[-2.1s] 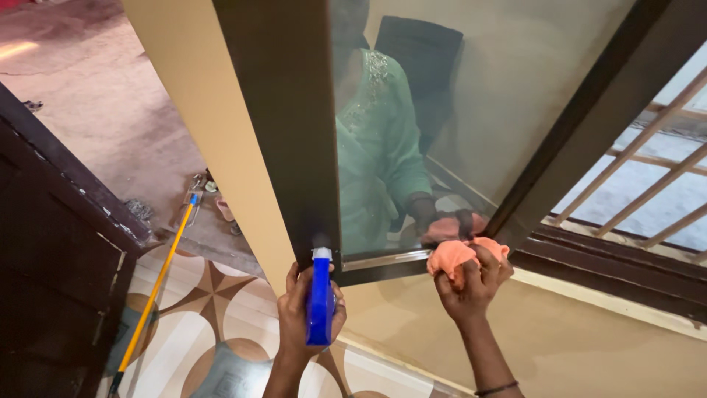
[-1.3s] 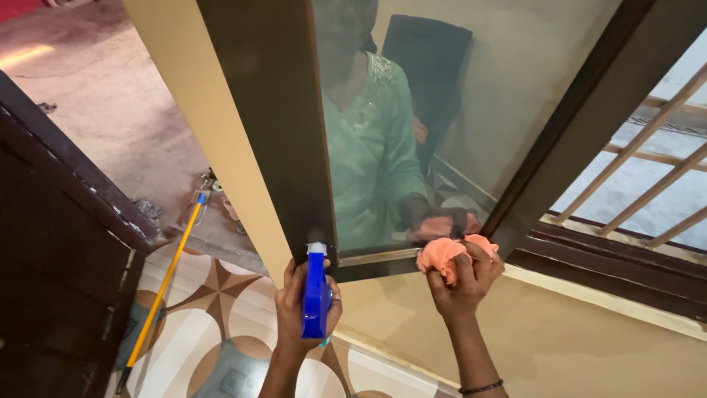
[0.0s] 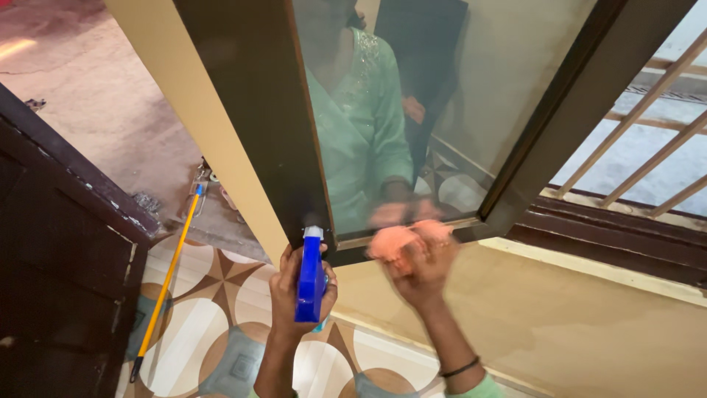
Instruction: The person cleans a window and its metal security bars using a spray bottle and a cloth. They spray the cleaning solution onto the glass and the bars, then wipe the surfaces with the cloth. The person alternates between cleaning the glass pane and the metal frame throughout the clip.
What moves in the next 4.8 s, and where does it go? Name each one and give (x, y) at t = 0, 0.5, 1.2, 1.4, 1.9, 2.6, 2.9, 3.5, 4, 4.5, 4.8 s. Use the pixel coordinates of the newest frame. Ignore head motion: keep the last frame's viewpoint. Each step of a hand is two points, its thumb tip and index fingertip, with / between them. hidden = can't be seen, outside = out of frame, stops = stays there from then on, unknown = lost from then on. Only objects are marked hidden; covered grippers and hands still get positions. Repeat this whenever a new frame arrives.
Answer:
orange cloth: (405, 241) (361, 252) (392, 211) (345, 184) (450, 170) (474, 163) (371, 197) (377, 231) (484, 186) (364, 199) (355, 181)
left hand: (328, 276)/(319, 250) (333, 280)/(321, 250) (329, 281)/(319, 251) (326, 288)/(316, 256) (321, 283)/(313, 255) (320, 283)/(316, 249) (333, 279)/(331, 252) (340, 284)/(332, 252) (337, 285)/(325, 255) (339, 282)/(331, 250) (326, 275)/(319, 247)
right hand: (387, 258)/(402, 244) (348, 273)/(357, 256) (366, 229)/(389, 212) (309, 212)/(329, 179) (412, 193)/(439, 165) (447, 180)/(495, 164) (347, 220)/(360, 198) (360, 248)/(363, 235) (440, 200)/(453, 185) (345, 215)/(356, 189) (332, 207)/(348, 183)

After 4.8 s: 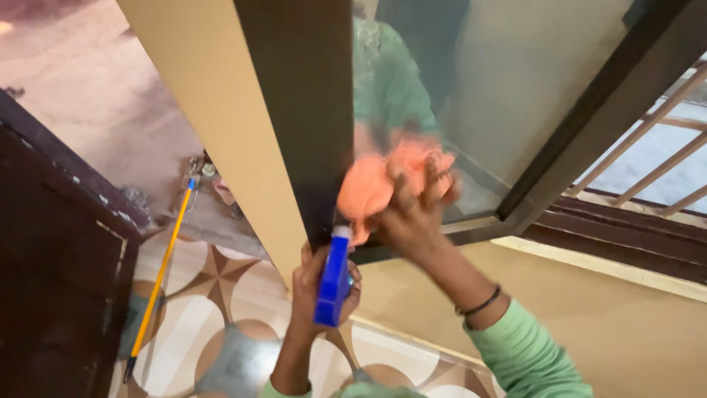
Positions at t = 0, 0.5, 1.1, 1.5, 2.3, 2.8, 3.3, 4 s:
blue spray bottle: (334, 282) (323, 282) (321, 285) (321, 285) (318, 290) (320, 291) (315, 298) (317, 302)
orange cloth: (389, 182) (514, 153) (493, 69) (521, 149) (490, 85) (381, 179) (487, 213) (417, 253)
left hand: (355, 280)/(348, 251) (343, 283)/(339, 253) (340, 286)/(338, 256) (341, 287)/(339, 256) (339, 288)/(334, 259) (340, 291)/(337, 263) (337, 293)/(331, 265) (338, 298)/(333, 269)
right hand: (365, 210)/(381, 184) (483, 167)/(531, 155) (455, 111)/(517, 76) (490, 167)/(557, 152) (457, 109)/(519, 73) (356, 201)/(375, 174) (451, 217)/(496, 197) (394, 263)/(409, 255)

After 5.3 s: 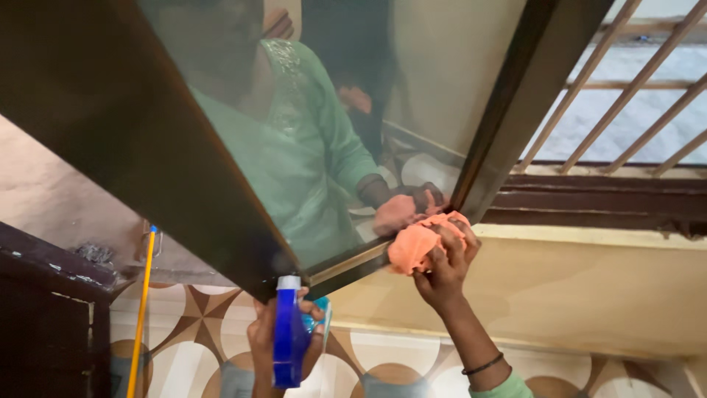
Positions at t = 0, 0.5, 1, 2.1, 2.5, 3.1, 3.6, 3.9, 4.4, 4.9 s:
blue spray bottle: (292, 335) (306, 333) (430, 310) (625, 228) (600, 228) (556, 232) (546, 234) (533, 238) (524, 234) (535, 232)
orange cloth: (425, 241) (595, 187) (479, 204) (631, 208) (580, 208) (526, 204) (561, 202) (530, 210) (525, 211) (572, 151)
left hand: (317, 323)/(302, 301) (324, 314)/(272, 297) (456, 302)/(441, 276) (631, 237)/(605, 167) (622, 234)/(595, 167) (590, 229)/(560, 180) (575, 229)/(554, 182) (569, 229)/(540, 183) (513, 190)/(523, 190) (562, 231)/(549, 185)
right hand: (410, 254)/(423, 240) (578, 196)/(603, 175) (465, 224)/(473, 196) (605, 211)/(630, 198) (553, 210)/(559, 195) (515, 210)/(516, 193) (551, 214)/(567, 193) (532, 232)/(529, 202) (534, 219)/(536, 195) (566, 152)/(569, 139)

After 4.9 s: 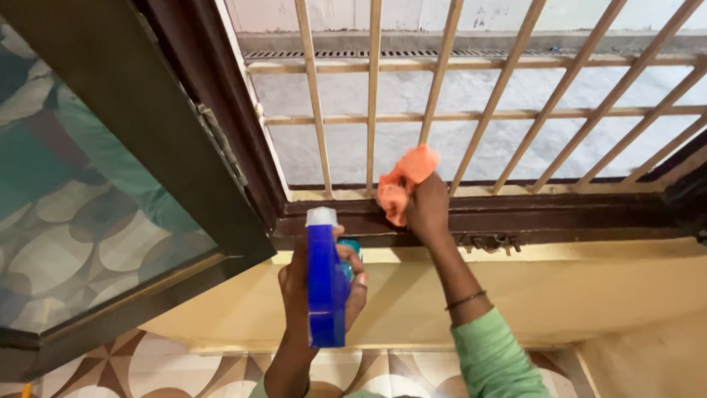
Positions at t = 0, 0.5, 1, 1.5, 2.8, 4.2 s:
blue spray bottle: (327, 280) (326, 276) (322, 280) (328, 284) (324, 304) (251, 321)
orange cloth: (405, 184) (405, 184) (404, 188) (373, 182) (359, 193) (325, 168)
left hand: (359, 274)/(337, 234) (362, 268)/(338, 230) (357, 269)/(334, 234) (361, 272)/(338, 233) (360, 287)/(339, 268) (295, 296)/(257, 264)
right hand: (400, 185)/(403, 172) (398, 185)/(404, 172) (397, 189)/(405, 178) (368, 183)/(391, 157) (355, 186)/(365, 169) (325, 172)/(331, 147)

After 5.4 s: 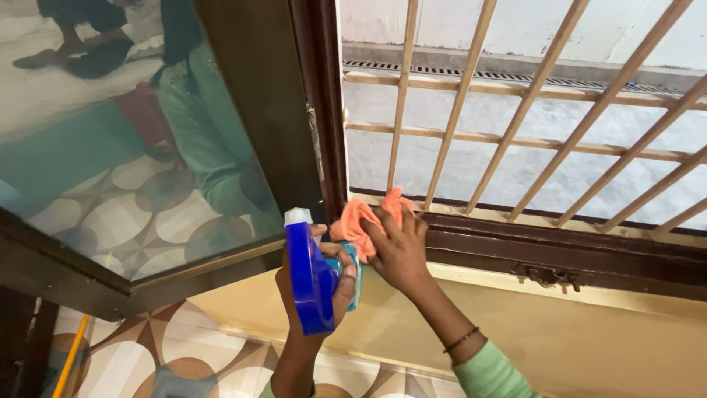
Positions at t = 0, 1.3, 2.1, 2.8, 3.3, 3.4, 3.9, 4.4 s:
blue spray bottle: (315, 274) (330, 263) (314, 272) (319, 263) (316, 264) (314, 259) stops
orange cloth: (370, 221) (492, 221) (491, 234) (456, 231) (434, 229) (413, 230) (490, 230) (479, 229)
left hand: (348, 268)/(321, 230) (365, 257)/(335, 218) (352, 262)/(323, 225) (355, 252)/(326, 218) (353, 254)/(320, 217) (350, 249)/(316, 213) (355, 251)/(324, 218) (356, 248)/(321, 213)
right hand: (371, 252)/(365, 219) (485, 238)/(503, 218) (487, 247)/(502, 230) (455, 250)/(469, 223) (432, 242)/(446, 221) (418, 246)/(428, 224) (486, 243)/(507, 225) (480, 251)/(501, 222)

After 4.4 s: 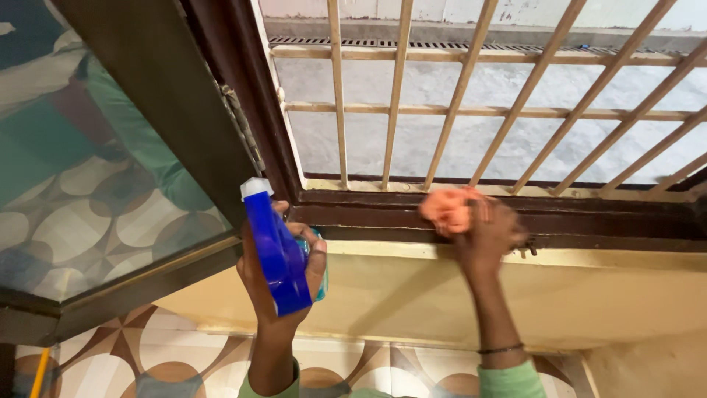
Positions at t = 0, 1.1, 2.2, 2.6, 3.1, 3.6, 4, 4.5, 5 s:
blue spray bottle: (281, 251) (295, 247) (298, 254) (283, 259) (277, 258) (255, 273) (263, 279) (250, 282) (262, 267)
orange cloth: (454, 210) (490, 213) (426, 211) (466, 213) (385, 216) (483, 211) (341, 213) (367, 213) (449, 214)
left hand: (321, 239)/(280, 206) (331, 239)/(294, 203) (333, 245)/(298, 208) (324, 245)/(287, 211) (318, 247)/(280, 213) (300, 256)/(261, 221) (307, 265)/(272, 231) (300, 264)/(258, 232) (311, 258)/(269, 221)
right hand: (457, 232)/(475, 202) (486, 228)/(502, 209) (422, 223)/(438, 202) (467, 229)/(480, 207) (383, 229)/(376, 206) (478, 224)/(483, 205) (327, 233)/(319, 205) (364, 234)/(355, 216) (440, 229)/(438, 210)

